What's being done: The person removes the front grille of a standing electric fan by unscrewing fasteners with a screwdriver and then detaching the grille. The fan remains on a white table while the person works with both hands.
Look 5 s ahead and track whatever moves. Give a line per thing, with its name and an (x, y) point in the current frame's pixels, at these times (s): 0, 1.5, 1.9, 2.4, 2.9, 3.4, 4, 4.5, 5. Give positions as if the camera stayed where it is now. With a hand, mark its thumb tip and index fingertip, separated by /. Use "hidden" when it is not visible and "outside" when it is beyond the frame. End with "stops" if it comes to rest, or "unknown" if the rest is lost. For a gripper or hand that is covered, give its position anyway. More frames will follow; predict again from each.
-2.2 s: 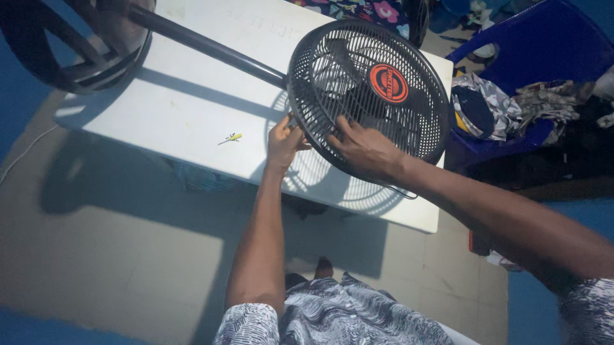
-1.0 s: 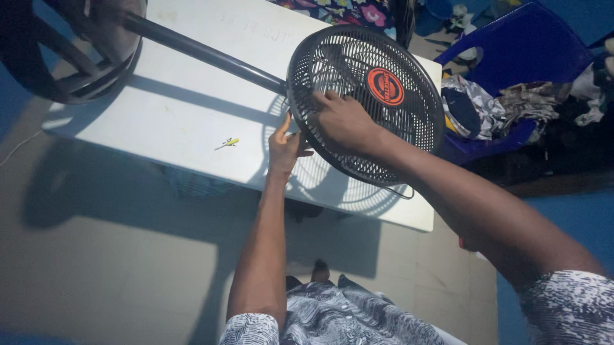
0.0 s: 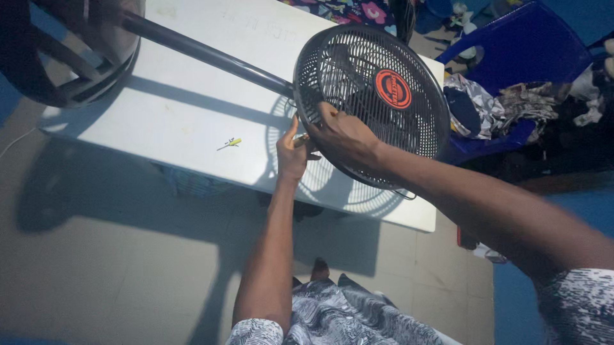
black standing fan: (340, 96) (341, 103) (340, 102) (336, 97) (332, 97) (333, 99) (333, 96) (330, 91) (330, 87)
left hand: (310, 138)/(295, 116) (306, 132)/(299, 116) (302, 130)/(299, 124) (296, 128)/(296, 124) (295, 144)/(283, 132) (340, 167)/(324, 153) (348, 163)/(321, 151) (353, 144)/(329, 137) (353, 135)/(326, 125)
right hand: (325, 139)/(314, 115) (335, 147)/(321, 130) (350, 153)/(332, 135) (368, 188)/(351, 158) (369, 178)/(350, 161) (364, 167)/(357, 134) (372, 163)/(375, 126) (373, 155)/(382, 109) (383, 136)/(387, 88)

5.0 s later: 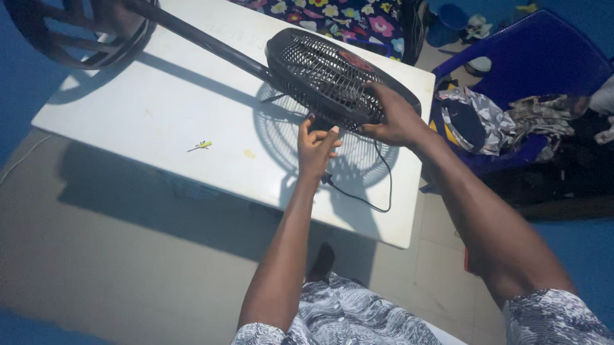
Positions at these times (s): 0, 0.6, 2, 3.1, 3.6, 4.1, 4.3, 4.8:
black standing fan: (312, 80) (314, 84) (316, 87) (311, 85) (316, 88) (314, 81) (308, 76) (278, 61)
left hand: (335, 129)/(311, 119) (278, 97)/(265, 90) (243, 67)/(241, 75) (247, 78)/(242, 88) (251, 74)/(239, 84) (254, 72)/(223, 77) (242, 73)/(198, 75) (278, 94)/(247, 79)
right hand: (362, 131)/(367, 82) (364, 152)/(370, 104) (301, 120)/(321, 83) (313, 104)/(322, 62) (310, 106)/(323, 58) (301, 90)/(327, 51) (311, 79)/(335, 46) (336, 85)/(335, 56)

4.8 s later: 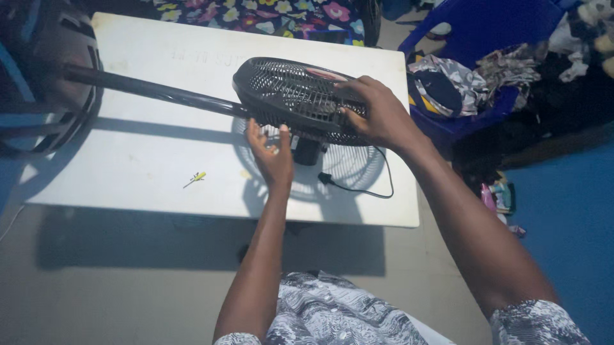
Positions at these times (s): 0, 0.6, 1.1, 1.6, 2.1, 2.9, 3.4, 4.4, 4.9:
black standing fan: (280, 102) (274, 107) (284, 118) (278, 121) (280, 123) (287, 132) (282, 132) stops
left hand: (285, 129)/(251, 121) (318, 142)/(291, 135) (329, 143)/(283, 139) (329, 148)/(282, 150) (326, 151)/(291, 147) (321, 154)/(289, 151) (327, 160)/(295, 155) (335, 166)/(304, 158) (338, 163)/(304, 154)
right hand: (346, 115)/(339, 87) (343, 136)/(326, 115) (349, 141)/(321, 123) (342, 144)/(325, 115) (338, 152)/(317, 128) (338, 145)/(316, 144) (348, 137)/(317, 140) (346, 137)/(319, 137) (344, 133)/(318, 132)

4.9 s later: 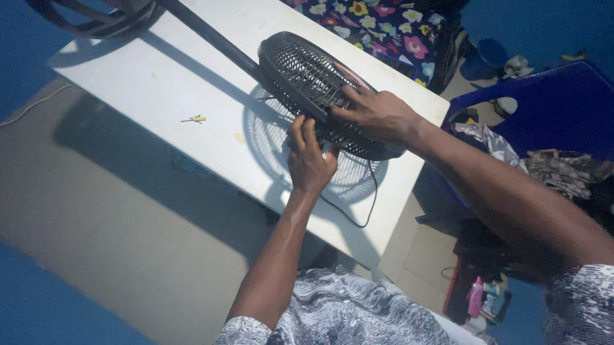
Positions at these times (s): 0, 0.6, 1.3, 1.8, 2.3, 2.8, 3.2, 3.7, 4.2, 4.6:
black standing fan: (301, 86) (303, 86) (300, 86) (307, 91) (312, 89) stops
left hand: (338, 144)/(310, 119) (343, 149)/(312, 125) (315, 126)/(304, 114) (308, 124)/(302, 112) (315, 125)/(309, 114) (314, 125)/(307, 120) (312, 127)/(306, 118) (314, 128)/(309, 118) (316, 115)/(307, 125) (314, 121)/(305, 125)
right hand: (355, 118)/(332, 107) (361, 120)/(339, 113) (360, 131)/(341, 112) (343, 105)/(320, 90) (340, 101)/(325, 90) (344, 110)/(350, 102) (339, 104)/(319, 93) (348, 105)/(322, 87) stops

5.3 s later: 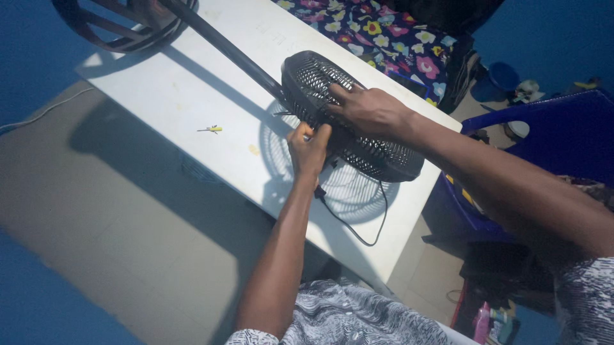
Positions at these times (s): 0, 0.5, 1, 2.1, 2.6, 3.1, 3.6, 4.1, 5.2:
black standing fan: (319, 103) (321, 107) (322, 108) (323, 111) (343, 110) (363, 101) stops
small yellow screwdriver: (212, 128) (212, 128) (212, 128) (212, 128) (212, 128) (212, 128) (212, 128) (232, 116) (239, 101)
left hand: (328, 128)/(315, 141) (330, 126)/(315, 147) (329, 133)/(316, 146) (335, 137)/(319, 141) (237, 143)/(233, 139) (233, 139)/(230, 133) (219, 133)/(216, 125) (219, 137)/(219, 126) (255, 118)/(267, 121)
right hand: (343, 116)/(329, 106) (351, 114)/(328, 108) (352, 122)/(331, 107) (354, 122)/(334, 107) (395, 125)/(368, 114) (325, 146)/(316, 119) (244, 123)/(247, 123) (242, 130)/(241, 126) (284, 130)/(284, 115)

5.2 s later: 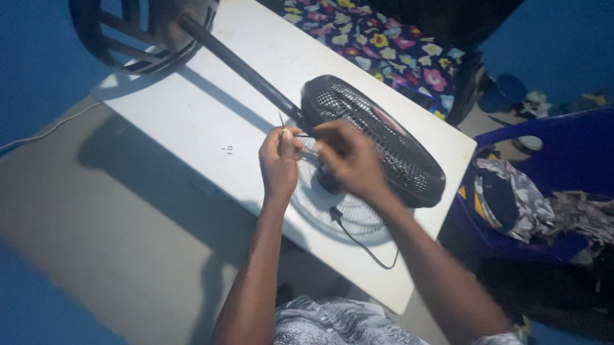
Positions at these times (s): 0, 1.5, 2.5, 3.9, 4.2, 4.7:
black standing fan: (345, 123) (308, 126) stops
small yellow screwdriver: (284, 128) (283, 166) (265, 161) (277, 161) stops
left hand: (288, 133)/(298, 135) (314, 167)/(299, 151) (294, 145)/(291, 150) (300, 149)/(297, 149) (302, 147)/(298, 148) (299, 146)/(294, 145)
right hand: (317, 148)/(318, 133) (345, 149)/(324, 139) (347, 147)/(331, 140) (339, 146)/(325, 137) (344, 147)/(326, 135) (342, 152)/(329, 139)

